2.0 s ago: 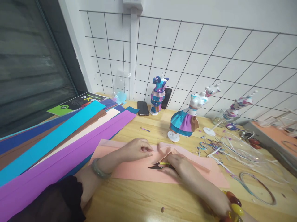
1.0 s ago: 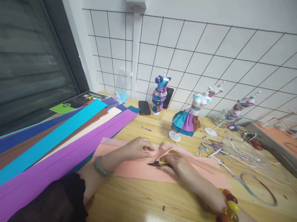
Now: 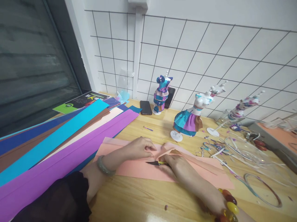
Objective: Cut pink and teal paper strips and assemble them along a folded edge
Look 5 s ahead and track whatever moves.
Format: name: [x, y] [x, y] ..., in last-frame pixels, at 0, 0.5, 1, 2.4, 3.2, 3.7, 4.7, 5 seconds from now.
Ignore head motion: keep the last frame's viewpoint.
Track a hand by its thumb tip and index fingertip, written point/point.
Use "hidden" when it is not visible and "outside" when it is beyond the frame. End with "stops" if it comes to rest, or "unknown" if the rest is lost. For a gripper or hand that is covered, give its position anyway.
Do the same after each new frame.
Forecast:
yellow-green thread snips: [158, 163] [155, 163] [155, 163] [152, 164] [173, 176] [203, 185] [259, 188] [246, 188]
wide pink paper sheet: [155, 169] [154, 170] [154, 169] [152, 170] [160, 164] [164, 164] [193, 161] [196, 162]
left hand: [153, 155]/[157, 156] [153, 157]/[156, 157] [152, 155]/[157, 156] [155, 150]/[157, 149] [150, 146]/[149, 142] [152, 148]/[150, 142] [157, 153]/[158, 148] [156, 147]/[157, 144]
right hand: [160, 165]/[161, 167] [157, 165]/[158, 165] [156, 165]/[156, 164] [152, 168]/[156, 168] [179, 188]/[175, 181] [208, 182]/[204, 183] [260, 189]/[254, 176] [245, 185]/[235, 175]

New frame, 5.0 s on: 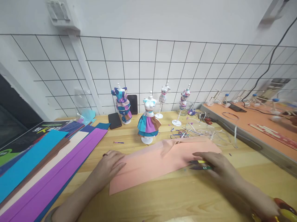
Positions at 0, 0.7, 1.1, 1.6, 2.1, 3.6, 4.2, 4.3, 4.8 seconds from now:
yellow-green thread snips: [201, 165] [171, 171] [170, 170] [184, 159] [184, 155] [164, 160] [161, 161] stops
wide pink paper sheet: [162, 160] [168, 156] [167, 155] [168, 155] [169, 156] [169, 164] [169, 166] stops
left hand: [124, 163]/[126, 158] [131, 154]/[128, 157] [144, 154]/[140, 147] [144, 151]/[138, 157] [144, 149]/[139, 156] [142, 152]/[142, 153] [149, 162]/[151, 156] [149, 163]/[151, 155] [147, 159]/[151, 155]
right hand: [200, 163]/[193, 157] [170, 175]/[171, 171] [169, 173]/[172, 170] [183, 162]/[181, 159] [183, 159]/[181, 156] [164, 163]/[161, 159] [161, 165]/[160, 161] stops

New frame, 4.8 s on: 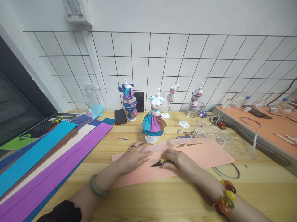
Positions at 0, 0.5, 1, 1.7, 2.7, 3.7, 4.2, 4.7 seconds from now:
yellow-green thread snips: [162, 162] [162, 163] [159, 163] [157, 164] [153, 165] stops
wide pink paper sheet: [172, 170] [172, 170] [170, 171] [170, 171] [178, 159] stops
left hand: [149, 158]/[153, 155] [148, 158]/[153, 155] [148, 158]/[153, 155] [148, 158]/[153, 155] [148, 158]/[154, 154] [133, 155]/[130, 156] [130, 156]/[128, 154] [131, 151]/[129, 153]
right hand: [161, 167]/[163, 164] [162, 166]/[162, 164] [158, 167]/[159, 164] [157, 168]/[158, 165] [151, 169]/[152, 164] stops

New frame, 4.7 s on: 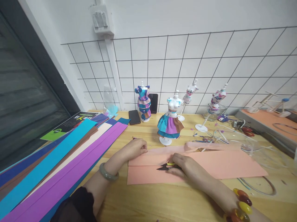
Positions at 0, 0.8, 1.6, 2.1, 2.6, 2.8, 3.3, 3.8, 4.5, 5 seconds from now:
yellow-green thread snips: [169, 166] [167, 166] [167, 166] [163, 165] [163, 166] [161, 167] [160, 166] [159, 167] [158, 167] [155, 167]
left hand: [146, 150]/[145, 152] [151, 162]/[150, 157] stops
right hand: [168, 171]/[169, 167] [166, 169]/[168, 166] [166, 169]/[169, 168] [162, 168]/[166, 168] [162, 169]/[165, 169] [161, 170]/[165, 169] [158, 169]/[164, 169] [158, 170]/[163, 169] [155, 169]/[162, 170] [153, 168]/[160, 170]

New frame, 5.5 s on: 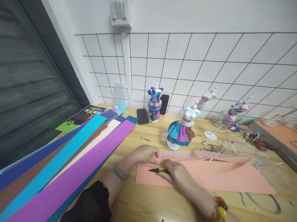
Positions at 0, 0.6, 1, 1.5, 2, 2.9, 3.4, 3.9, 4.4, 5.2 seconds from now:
yellow-green thread snips: [161, 170] [161, 169] [158, 169] [157, 170] [156, 168] [152, 169] [150, 169] [149, 169] [159, 196] [183, 204]
wide pink paper sheet: [199, 173] [198, 173] [198, 173] [198, 174] [198, 173] [196, 174] [195, 174] [195, 174] [198, 173] [185, 169]
narrow pale pink paper strip: hidden hidden hidden hidden hidden hidden hidden hidden [196, 155] [188, 154]
left hand: [158, 166]/[157, 159] [157, 165]/[157, 159] [156, 164]/[157, 159] [157, 164]/[157, 159] [156, 163]/[157, 159] [154, 162]/[157, 160] [153, 161]/[157, 160] [152, 160]/[157, 159] [157, 165]/[157, 159] [165, 153]/[159, 154]
right hand: [159, 172]/[164, 173] [158, 172]/[163, 172] [156, 172]/[160, 171] [155, 173]/[160, 171] [154, 172]/[158, 169] [149, 172]/[153, 169] [147, 172]/[152, 169] [146, 172]/[151, 170] [157, 202]/[162, 193] outside/[196, 206]

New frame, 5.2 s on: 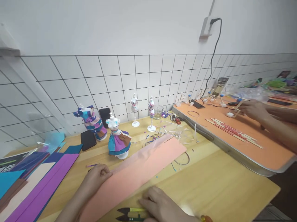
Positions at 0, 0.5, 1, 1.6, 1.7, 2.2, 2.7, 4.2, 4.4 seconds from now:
wide pink paper sheet: [135, 174] [141, 173] [140, 172] [137, 173] [138, 173] [141, 175] [141, 176] [145, 179] [145, 179]
narrow pale pink paper strip: [135, 158] [136, 162] [137, 172] [132, 179] [133, 180] [135, 187] [134, 191] [136, 194] [136, 194]
left hand: [111, 172]/[108, 176] [112, 177]/[103, 184] [109, 188]/[110, 177] unknown
right hand: outside/[139, 209] [154, 152]/[152, 149] [168, 155]/[165, 151] [173, 157]/[169, 153] [175, 158]/[170, 154] [181, 176]/[175, 169] [162, 195]/[157, 178] [162, 193]/[159, 174] [159, 205]/[152, 185]

